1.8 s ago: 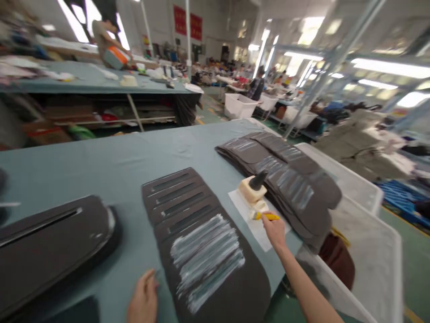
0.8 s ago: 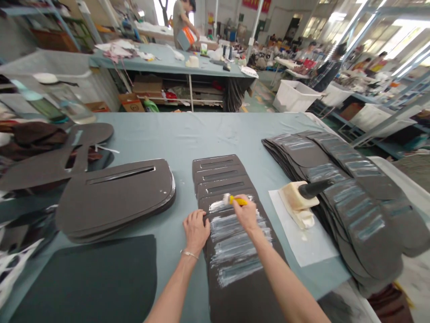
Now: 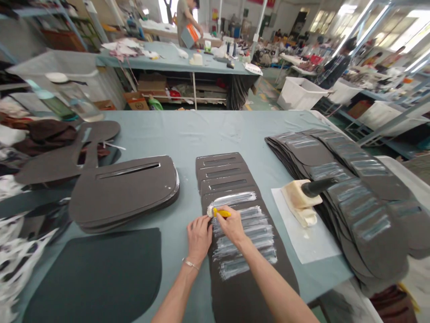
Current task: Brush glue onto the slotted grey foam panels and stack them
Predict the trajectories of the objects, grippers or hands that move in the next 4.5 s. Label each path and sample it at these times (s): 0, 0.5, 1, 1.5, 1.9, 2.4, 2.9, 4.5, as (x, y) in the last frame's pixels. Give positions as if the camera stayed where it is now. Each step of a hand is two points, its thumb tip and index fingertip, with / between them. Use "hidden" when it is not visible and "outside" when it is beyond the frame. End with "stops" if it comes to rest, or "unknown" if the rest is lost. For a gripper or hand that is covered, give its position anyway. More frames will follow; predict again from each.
yellow-handled glue brush: (220, 212) (266, 202) (227, 202) (241, 193) (254, 186) (242, 187) (214, 186) (335, 229)
left hand: (210, 226)/(213, 219) (210, 224)/(212, 219) (210, 220)/(212, 214) (208, 210)/(209, 205) (208, 208)/(210, 202) (207, 206)/(210, 202) (207, 196)/(209, 192) (202, 202)/(199, 200)
right hand: (223, 212)/(220, 211) (262, 201)/(260, 201) (230, 203)/(226, 201) (242, 193)/(239, 193) (253, 185)/(250, 185) (244, 188)/(241, 187) (221, 185)/(217, 184) (332, 226)/(327, 226)

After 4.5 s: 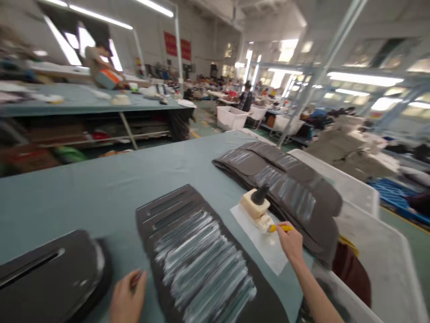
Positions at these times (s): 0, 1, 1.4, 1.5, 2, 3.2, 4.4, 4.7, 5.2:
yellow-handled glue brush: (280, 228) (202, 208) (188, 208) (171, 210) (190, 197) (146, 205) (158, 199) (159, 190) (151, 196)
left hand: (145, 274)/(141, 273) (149, 257)/(151, 250) (144, 249)/(146, 245) (143, 245)/(145, 238) (143, 242)/(144, 235) (136, 227)/(141, 219) (136, 227)/(141, 220) (134, 220)/(136, 214) (136, 220)/(139, 213)
right hand: (278, 226)/(275, 227) (202, 208)/(201, 209) (189, 206)/(189, 207) (172, 211)/(171, 211) (187, 199)/(186, 200) (153, 200)/(151, 201) (163, 195)/(162, 196) (161, 188)/(160, 189) (156, 192)/(154, 192)

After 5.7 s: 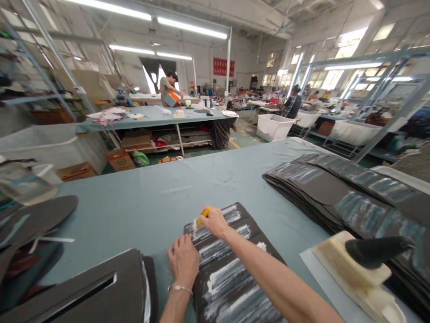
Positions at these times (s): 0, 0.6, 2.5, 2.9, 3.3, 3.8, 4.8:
yellow-handled glue brush: (202, 217) (225, 214) outside outside (241, 270) (261, 236) (209, 259)
left hand: (190, 244)/(193, 236) (188, 252)/(191, 242) outside outside (194, 301)/(199, 289) (196, 296)/(202, 284) (191, 284)/(200, 272)
right hand: (210, 212)/(208, 212) (228, 212)/(225, 212) outside outside (242, 267)/(241, 265) (260, 236)/(259, 237) (213, 257)/(211, 257)

